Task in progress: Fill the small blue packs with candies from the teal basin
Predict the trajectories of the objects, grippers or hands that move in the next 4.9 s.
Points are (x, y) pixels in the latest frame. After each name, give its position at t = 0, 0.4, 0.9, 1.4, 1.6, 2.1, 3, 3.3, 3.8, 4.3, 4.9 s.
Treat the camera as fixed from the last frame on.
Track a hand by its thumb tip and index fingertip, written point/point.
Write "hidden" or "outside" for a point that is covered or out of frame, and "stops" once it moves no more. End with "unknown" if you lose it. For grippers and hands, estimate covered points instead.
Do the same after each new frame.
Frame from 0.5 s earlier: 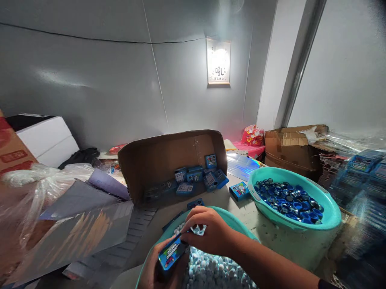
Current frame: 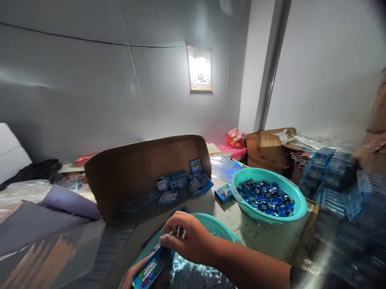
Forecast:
handful of white and blue candies: (177, 233) (177, 262) (180, 266) hidden hidden hidden hidden hidden hidden hidden hidden
right hand: (159, 243)/(162, 237) (167, 284)/(163, 276) outside (170, 270)/(169, 277) (173, 275)/(171, 272) (173, 285)/(167, 274) outside/(162, 274) (170, 288)/(168, 275) (174, 276)/(175, 278) (174, 279)/(173, 276) (181, 271)/(180, 272)

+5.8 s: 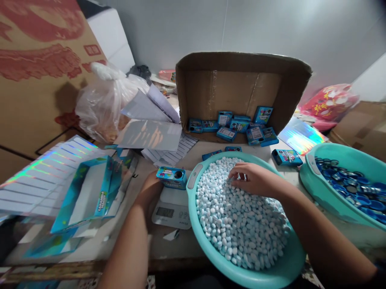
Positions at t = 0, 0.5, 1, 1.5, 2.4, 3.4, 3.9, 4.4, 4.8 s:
small blue candy pack: (172, 177) (170, 179) (163, 183) (167, 183) (168, 184) (166, 183) (211, 164) (223, 165) (230, 171)
handful of white and blue candies: hidden hidden hidden hidden hidden hidden hidden (243, 186) (279, 155)
left hand: (175, 174)/(173, 175) (174, 178)/(170, 178) (154, 169)/(152, 169) (157, 169)/(170, 167) (109, 163)/(145, 163) (160, 186)/(163, 170) (228, 173)/(212, 165) (236, 177)/(223, 166) (239, 178)/(229, 170)
right hand: (232, 182)/(230, 182) (237, 204)/(231, 185) (237, 200)/(232, 187) (236, 200)/(232, 187) (237, 191)/(236, 188) (239, 190)/(235, 184) (240, 202)/(239, 185) (237, 191)/(238, 189) (282, 133)/(273, 142)

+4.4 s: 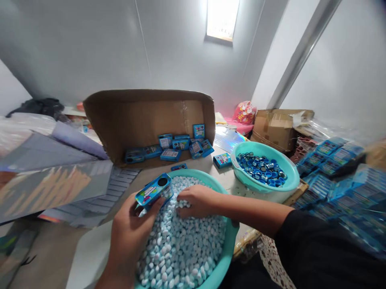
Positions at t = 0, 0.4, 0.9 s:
small blue candy pack: (154, 193) (162, 196) (162, 200)
handful of white and blue candies: (183, 204) (182, 171) (180, 171)
left hand: (165, 201)/(155, 194) (167, 201)/(161, 196) (168, 205)/(165, 193)
right hand: (177, 213)/(179, 209) (178, 153)/(176, 161) (179, 156)/(177, 160)

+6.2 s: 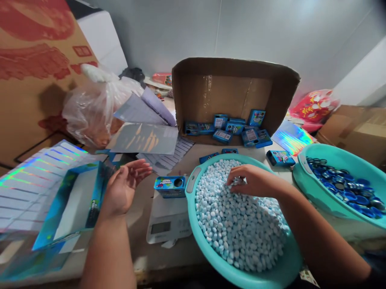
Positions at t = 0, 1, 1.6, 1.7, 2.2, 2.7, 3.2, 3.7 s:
small blue candy pack: (171, 187) (171, 187) (171, 187) (171, 187) (171, 187) (171, 187) (167, 182) (131, 180)
teal cardboard display tray: (74, 205) (74, 205) (84, 196) (92, 196) (118, 223) (149, 199) stops
left hand: (129, 163)/(144, 162) (163, 182)/(159, 165) (86, 217)/(86, 216) (94, 225)/(94, 219) (128, 252)/(140, 238) (172, 218)/(154, 196) (178, 182)/(157, 168) (148, 174)/(119, 164)
right hand: (231, 189)/(227, 188) (228, 173)/(227, 175) (227, 185)/(222, 180) (228, 185)/(223, 180) unknown

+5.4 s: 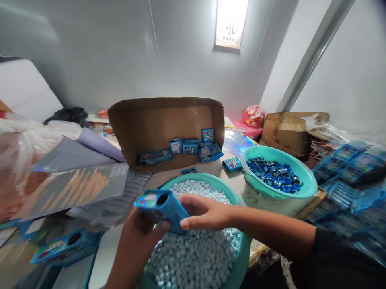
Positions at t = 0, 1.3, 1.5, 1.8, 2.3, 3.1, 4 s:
small blue candy pack: (163, 210) (166, 196) (168, 199) (169, 200) (173, 203) (177, 207) (176, 208)
handful of white and blue candies: hidden (193, 220) (194, 215) (194, 199) (195, 178) (191, 178) (190, 182)
right hand: (180, 228)/(171, 205) (191, 235)/(184, 216) (189, 231)/(184, 216) (179, 213)/(183, 203) (187, 168)/(190, 164) (184, 168)/(187, 166) (182, 172)/(185, 176)

